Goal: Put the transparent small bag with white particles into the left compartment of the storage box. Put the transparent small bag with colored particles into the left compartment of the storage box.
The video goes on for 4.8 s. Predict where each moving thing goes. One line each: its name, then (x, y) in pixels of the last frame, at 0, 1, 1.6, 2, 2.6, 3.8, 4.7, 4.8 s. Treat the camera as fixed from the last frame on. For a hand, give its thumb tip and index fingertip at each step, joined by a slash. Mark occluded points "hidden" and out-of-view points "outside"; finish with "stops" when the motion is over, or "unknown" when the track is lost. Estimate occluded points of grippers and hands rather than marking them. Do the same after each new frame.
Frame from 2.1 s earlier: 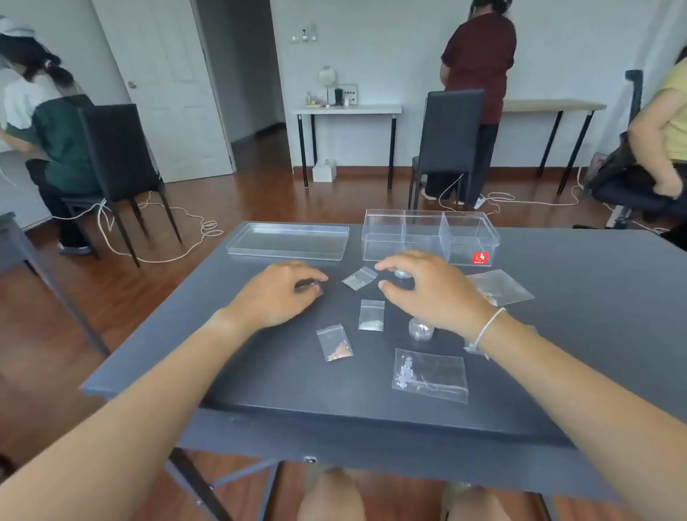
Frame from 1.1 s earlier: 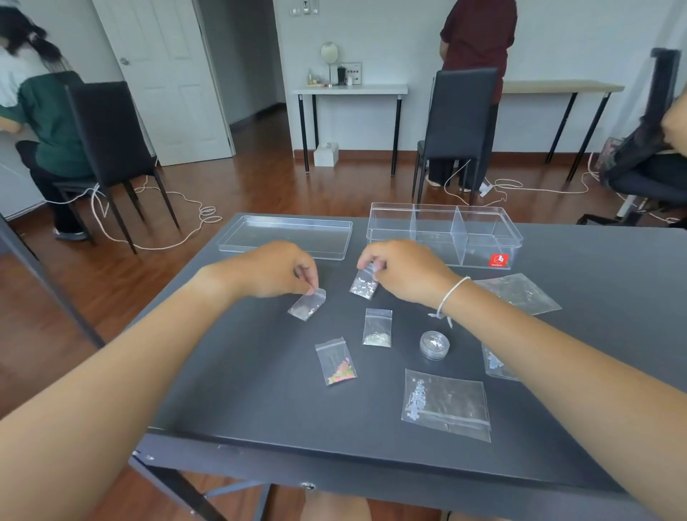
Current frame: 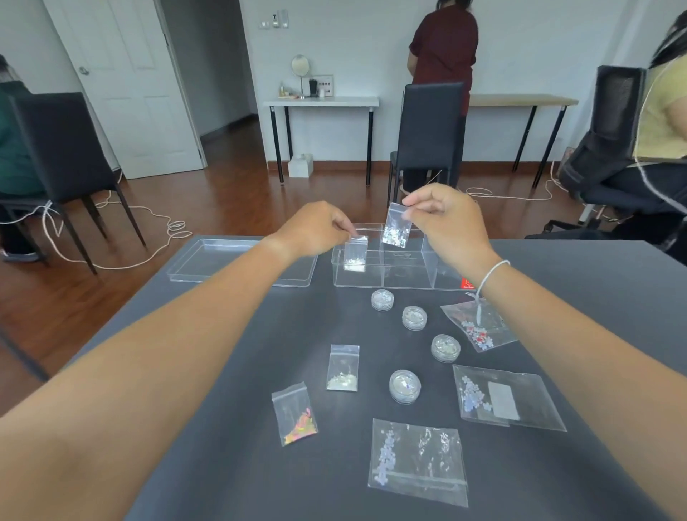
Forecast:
small zip bag of white particles: (355, 254) (357, 268) (357, 268) (357, 268) (357, 268) (357, 268) hidden hidden
small zip bag of silvery white flakes: (397, 226) (357, 265) (357, 265) (357, 265) (357, 265) (357, 265) hidden hidden
small zip bag of colored particles: (294, 414) (294, 414) (297, 416) (298, 411) (297, 412) (356, 242) (357, 271) (357, 271)
small zip bag of white particles: (343, 367) (343, 367) (340, 369) (344, 371) (346, 361) (396, 273) (397, 241) (388, 235)
left hand: (349, 235)/(357, 239) (300, 324)/(315, 317) (299, 419)/(307, 390) (299, 414)/(313, 378) (299, 402)/(322, 385) (354, 233)/(353, 225) (358, 246)/(361, 241) (354, 249)/(357, 244)
right hand: (407, 209)/(400, 204) (373, 230)/(356, 240) (335, 381)/(334, 348) (343, 370)/(342, 354) (349, 340)/(355, 345) (409, 266)/(417, 268) (412, 233)/(413, 233) (401, 224)/(399, 223)

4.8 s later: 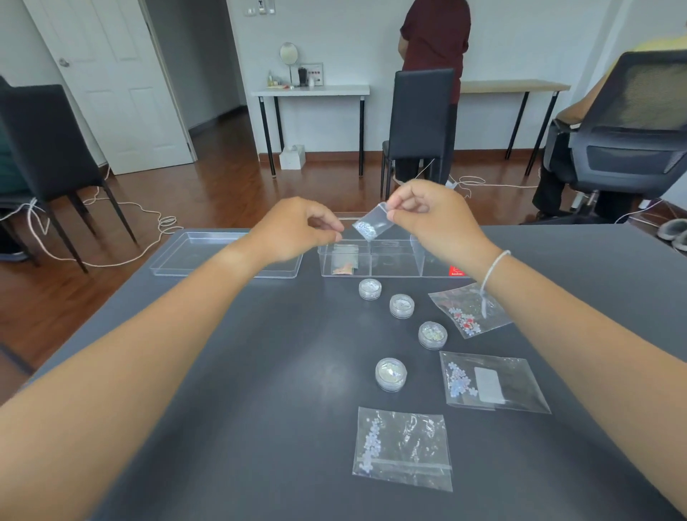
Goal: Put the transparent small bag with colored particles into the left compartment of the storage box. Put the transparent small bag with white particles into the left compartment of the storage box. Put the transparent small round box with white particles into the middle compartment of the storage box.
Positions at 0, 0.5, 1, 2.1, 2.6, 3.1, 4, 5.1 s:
small zip bag of white particles: (374, 222) (349, 234) (347, 258) stops
small round clear jar of white particles: (369, 288) (369, 288) (371, 289) (376, 234) (384, 236) (381, 244) stops
small round clear jar of white particles: (401, 306) (401, 306) (401, 306) (418, 281) (437, 261) (439, 260) (406, 226) (405, 244)
left hand: (340, 238)/(344, 233) (346, 286)/(352, 280) (369, 298)/(376, 277) (383, 238)/(386, 233) (392, 239)/(390, 236) (385, 240)/(384, 235) (344, 238)/(336, 225) (337, 241)/(331, 226)
right hand: (387, 211)/(385, 210) (357, 220)/(347, 224) (383, 235)/(371, 237) (411, 277)/(415, 276) (431, 257)/(440, 258) (433, 257)/(440, 259) (400, 220)/(405, 223) (409, 225)/(406, 235)

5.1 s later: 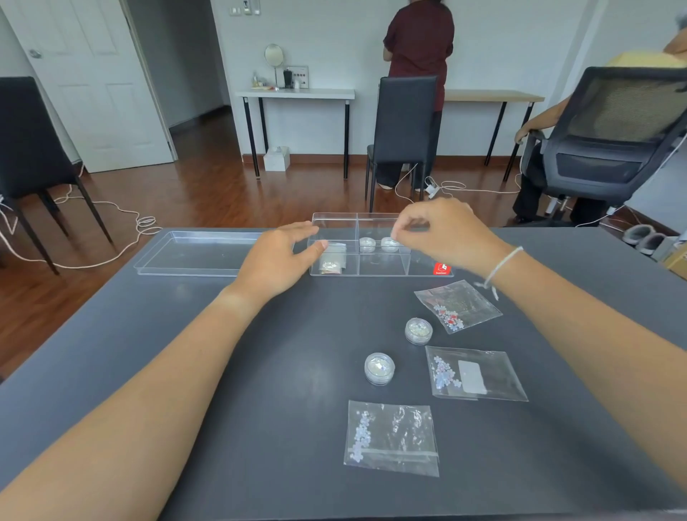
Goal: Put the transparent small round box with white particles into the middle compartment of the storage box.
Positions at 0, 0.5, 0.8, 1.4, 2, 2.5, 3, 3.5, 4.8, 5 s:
small round clear jar of white particles: (379, 368) (379, 368) (381, 367) (378, 346) (371, 223) (370, 248) (369, 254) stops
small round clear jar of white particles: (419, 331) (419, 331) (419, 331) (421, 325) (426, 296) (426, 297) (428, 295) (418, 244) (394, 257) (394, 257)
left hand: (325, 240)/(319, 226) (378, 307)/(388, 292) (397, 385)/(409, 354) (389, 362)/(400, 336) (381, 227)/(382, 214) (384, 255)/(383, 248) (377, 240)/(380, 233) (327, 240)/(328, 227) (323, 242)/(323, 226) (348, 255)/(355, 237)
right hand: (395, 226)/(392, 235) (405, 328)/(400, 309) (408, 333)/(401, 317) (410, 331)/(404, 314) (420, 300)/(415, 286) (418, 303)/(415, 285) (420, 301)/(417, 284) (410, 245)/(413, 241) (404, 236)/(405, 241) (418, 296)/(420, 298)

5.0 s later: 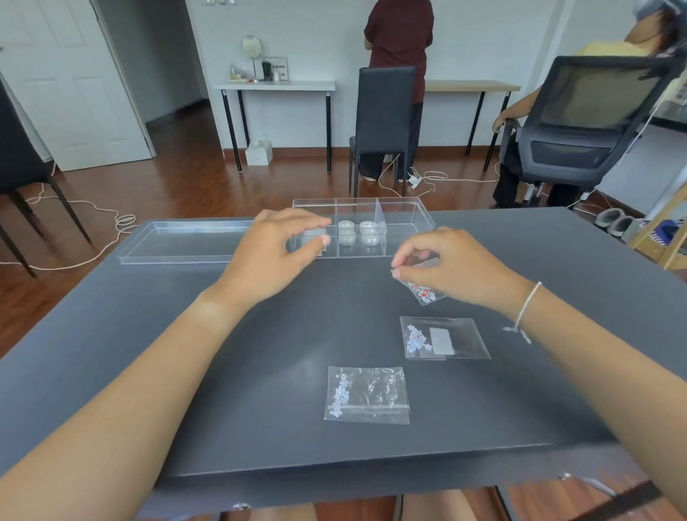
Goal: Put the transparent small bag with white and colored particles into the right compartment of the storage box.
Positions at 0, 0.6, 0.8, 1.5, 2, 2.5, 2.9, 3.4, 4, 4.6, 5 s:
larger bead bag with white label: (443, 338) (444, 341) (444, 340) (430, 265) (424, 182) (402, 220) (402, 240) stops
larger clear bag of white beads: (367, 394) (367, 395) (366, 395) (370, 296) (356, 207) (351, 210) (361, 206) (384, 192) (406, 190) (408, 210) (402, 229)
larger bag of red and white beads: (425, 288) (425, 288) (425, 288) (425, 288) (425, 288) (425, 288) (425, 288) (430, 281) (467, 265) (464, 252) (465, 244)
left hand: (325, 235)/(331, 218) (368, 413)/(383, 366) (368, 411)/(382, 370) (372, 302)/(378, 269) (363, 223)/(361, 218) (346, 208)/(336, 222) (357, 212)/(357, 218) (379, 193)/(373, 206) (389, 195)/(401, 191) (396, 205)/(403, 192) (391, 209)/(397, 198)
right hand: (391, 271)/(393, 272) (402, 347)/(387, 314) (399, 346)/(383, 309) (431, 251)/(413, 237) (437, 163)/(433, 145) (412, 198)/(406, 192) (437, 218)/(430, 217) (417, 272)/(427, 258) (460, 248)/(453, 245) (460, 227)/(455, 225) (463, 219)/(459, 222)

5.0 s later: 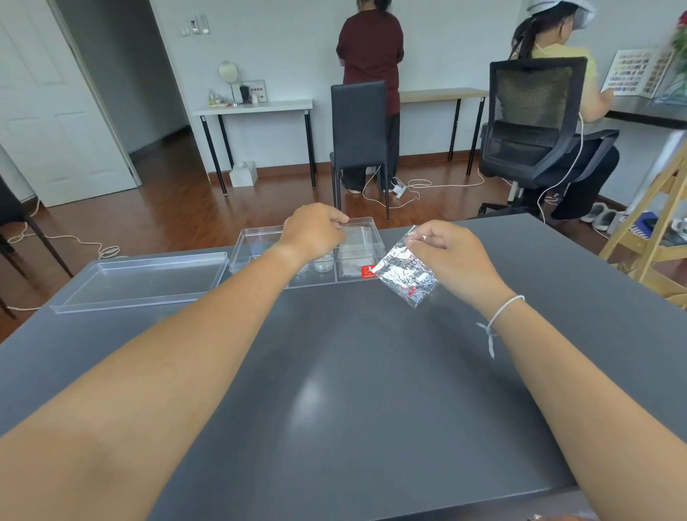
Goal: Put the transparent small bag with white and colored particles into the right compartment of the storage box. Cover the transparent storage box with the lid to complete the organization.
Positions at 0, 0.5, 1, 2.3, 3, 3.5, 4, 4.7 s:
larger bag of red and white beads: (408, 270) (391, 248) (366, 218) (350, 249) stops
clear rectangular plastic lid: (144, 281) (144, 281) (144, 281) (144, 281) (143, 293) (105, 293) (180, 232) (312, 218)
left hand: (342, 233)/(348, 221) (272, 231)/(279, 220) (243, 252)/(241, 244) (146, 281)/(150, 269) (110, 310)/(118, 302) (11, 324)/(13, 296) (61, 243)/(51, 215) (230, 204)/(210, 193)
right hand: (409, 240)/(404, 244) (399, 216)/(392, 222) (386, 208)/(378, 196) (212, 299)/(203, 286) (195, 307)/(183, 315) (191, 280)/(168, 289) (279, 222)/(256, 221) (387, 211)/(394, 203)

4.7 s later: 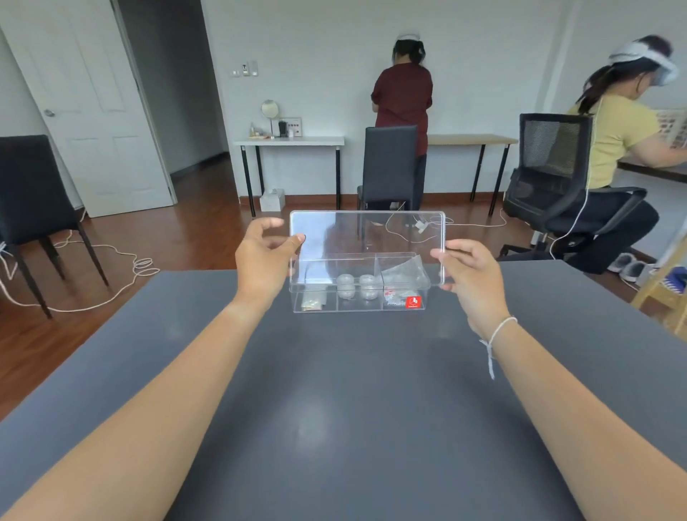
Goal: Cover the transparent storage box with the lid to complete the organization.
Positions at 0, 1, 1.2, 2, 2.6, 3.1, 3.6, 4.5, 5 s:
clear rectangular plastic lid: (367, 249) (356, 261) (355, 261) (355, 261) (353, 260) (354, 264) stops
left hand: (300, 232)/(283, 222) (304, 258)/(292, 243) (303, 258)/(290, 242) (304, 260)/(290, 244) (302, 269)/(292, 242) (309, 281)/(296, 247) (309, 283)/(298, 252) stops
right hand: (437, 249)/(444, 242) (426, 258)/(422, 255) (423, 262)/(418, 255) (419, 264)/(418, 251) (419, 271)/(416, 253) (410, 277)/(410, 252) (409, 274)/(415, 253) stops

